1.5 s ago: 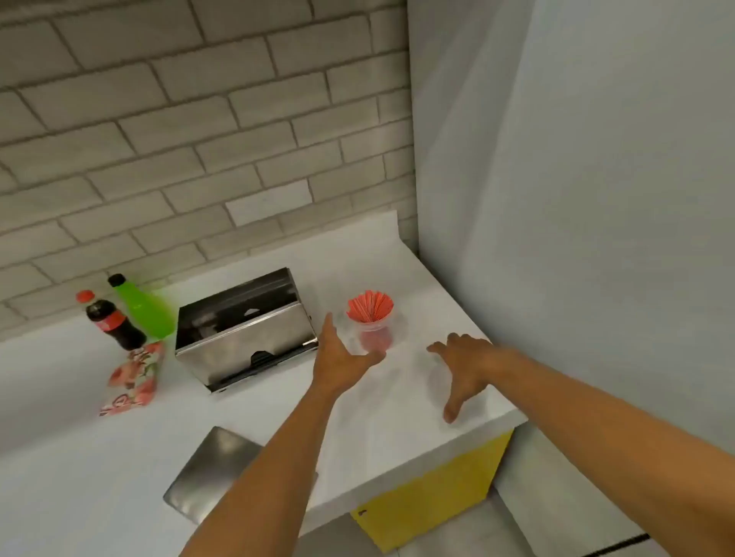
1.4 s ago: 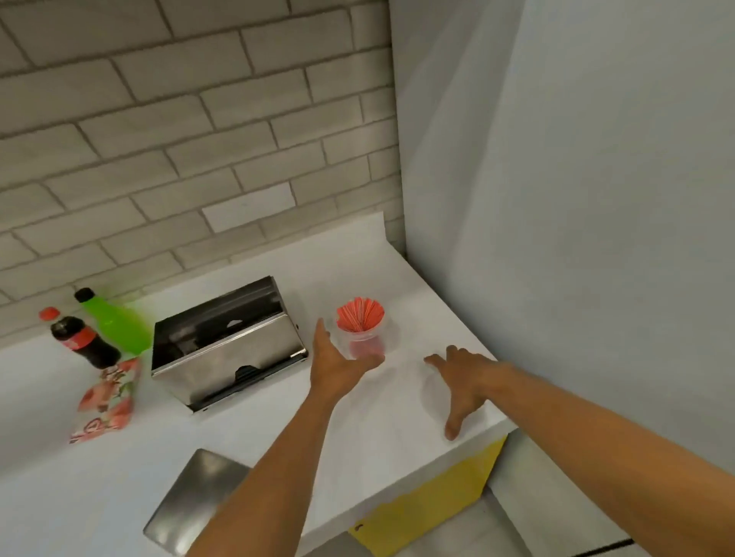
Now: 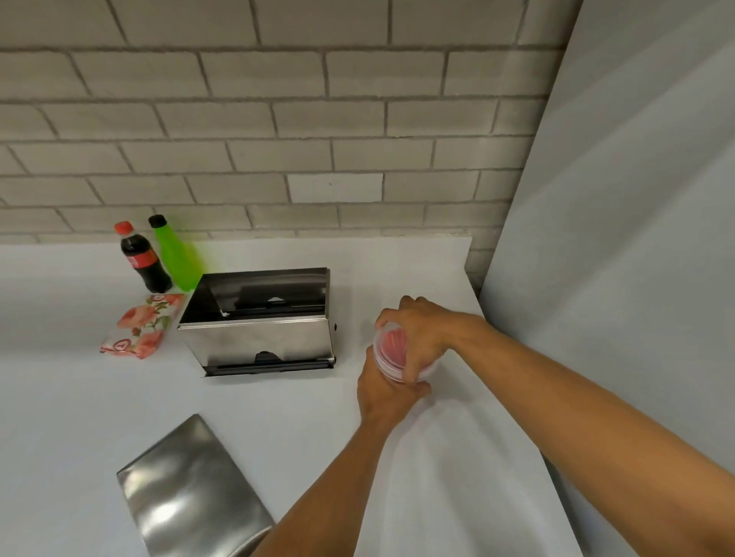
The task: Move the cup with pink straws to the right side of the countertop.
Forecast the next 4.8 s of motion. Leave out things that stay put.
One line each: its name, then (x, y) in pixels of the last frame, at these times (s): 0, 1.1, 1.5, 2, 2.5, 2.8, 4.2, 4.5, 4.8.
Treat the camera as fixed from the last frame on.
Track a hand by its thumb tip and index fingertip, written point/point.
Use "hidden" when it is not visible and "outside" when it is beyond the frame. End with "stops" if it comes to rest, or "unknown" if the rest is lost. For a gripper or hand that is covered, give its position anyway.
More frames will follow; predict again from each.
left hand: (436, 388)/(392, 345) (425, 371)/(400, 352) (430, 360)/(399, 343) (433, 394)/(402, 342) (433, 374)/(408, 347) (430, 395)/(402, 346) (410, 364)/(405, 352) (389, 349)/(406, 347) (431, 371)/(408, 351)
right hand: (412, 384)/(377, 327) (373, 356)/(398, 320) (375, 359)/(396, 320) (393, 384)/(376, 335) (374, 363)/(379, 325) (385, 381)/(371, 341) (372, 351)/(387, 323) (371, 347)/(387, 320) (375, 360)/(377, 335)

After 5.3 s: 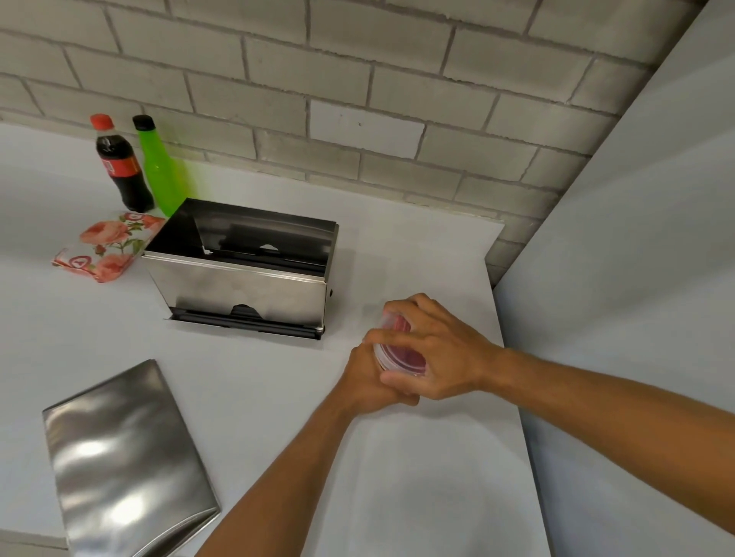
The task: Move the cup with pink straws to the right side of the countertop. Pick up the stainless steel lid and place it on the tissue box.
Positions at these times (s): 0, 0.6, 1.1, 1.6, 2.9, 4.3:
stainless steel lid: (129, 462) (129, 462) (129, 462) (129, 462) (97, 500) (244, 237)
left hand: (419, 404)/(413, 343) (417, 362)/(416, 340) (346, 405)/(339, 353) (104, 403)/(78, 372) (40, 434)/(1, 479) (175, 213)/(170, 212)
right hand: (382, 371)/(368, 333) (379, 333)/(402, 307) (339, 343)/(362, 300) outside/(179, 420) outside/(152, 437) (285, 286)/(269, 193)

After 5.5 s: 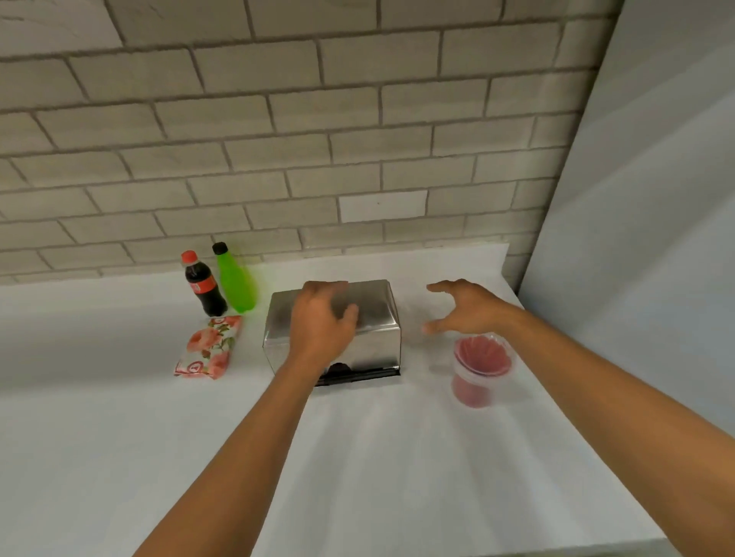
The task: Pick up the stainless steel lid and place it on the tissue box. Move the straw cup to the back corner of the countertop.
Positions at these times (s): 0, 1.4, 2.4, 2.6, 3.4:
clear plastic cup with pink straws: (479, 371) (468, 289) (460, 281) stops
clear round plastic lid: (482, 355) (467, 280) (460, 272) stops
stainless steel lid: (333, 310) (339, 307) (339, 307) (339, 307) (351, 290)
stainless steel tissue box: (341, 341) (341, 341) (341, 341) (341, 341) (355, 319)
left hand: (353, 309)/(347, 288) (486, 307)/(439, 271) (396, 284)/(354, 226) (346, 333)/(308, 255) (327, 327)/(332, 275)
right hand: (421, 331)/(428, 283) (472, 290)/(474, 268) (404, 275)/(402, 237) (380, 329)/(367, 265) (398, 323)/(383, 266)

